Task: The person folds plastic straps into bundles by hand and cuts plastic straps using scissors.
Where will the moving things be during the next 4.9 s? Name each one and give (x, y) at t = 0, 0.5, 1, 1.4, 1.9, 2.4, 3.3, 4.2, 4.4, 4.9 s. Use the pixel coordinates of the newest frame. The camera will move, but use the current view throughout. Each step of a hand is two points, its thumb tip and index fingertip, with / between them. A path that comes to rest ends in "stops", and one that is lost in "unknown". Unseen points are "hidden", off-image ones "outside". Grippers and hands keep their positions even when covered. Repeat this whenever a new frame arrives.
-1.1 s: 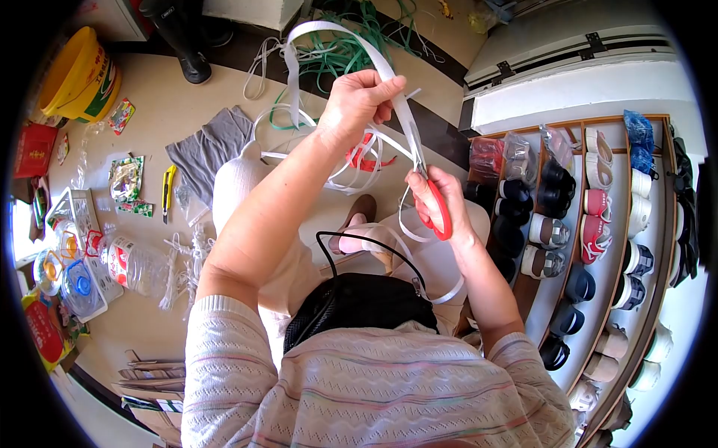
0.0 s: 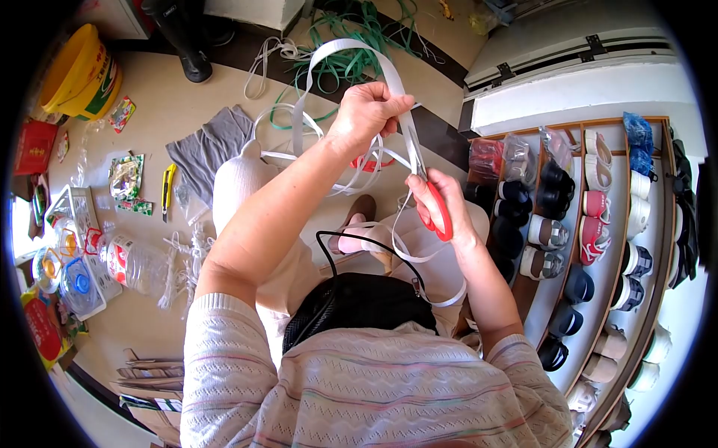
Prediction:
left hand: (412, 98)/(401, 106) (410, 93)/(398, 104) (412, 101)/(403, 113) (407, 90)/(392, 101) (417, 106)/(404, 117) (397, 74)/(393, 71) (400, 93)/(389, 97) (409, 107)/(396, 108) (409, 106)/(396, 106) (410, 97)/(396, 104)
right hand: (411, 178)/(411, 190) (410, 175)/(411, 187) (408, 171)/(411, 183) (409, 178)/(411, 188) (409, 177)/(417, 186) (419, 185)/(420, 191) (419, 190)/(412, 198) (414, 182)/(419, 195) stops

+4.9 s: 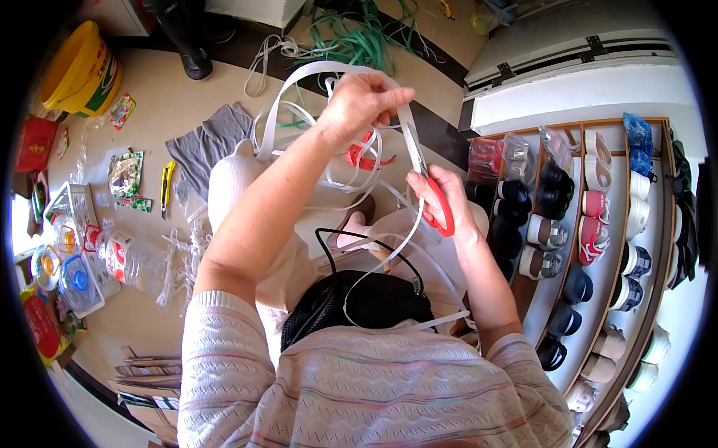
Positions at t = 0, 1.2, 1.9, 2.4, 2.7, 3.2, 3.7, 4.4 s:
red-handled scissors: (434, 195) (439, 193) (436, 185) (435, 185) (435, 187) (432, 184) (430, 180) (427, 179)
left hand: (410, 94)/(396, 101) (398, 81)/(391, 92) (409, 95)/(399, 105) (398, 79)/(387, 94) (402, 84)/(392, 98) (392, 71)/(385, 86) (400, 81)/(391, 96) (393, 72)/(387, 87)
right hand: (411, 175)/(416, 190) (411, 176)/(417, 182) (407, 168)/(413, 172) (407, 169)/(414, 171) (408, 170)/(417, 172) (405, 170)/(415, 172) (403, 165)/(412, 167) (400, 163)/(408, 165)

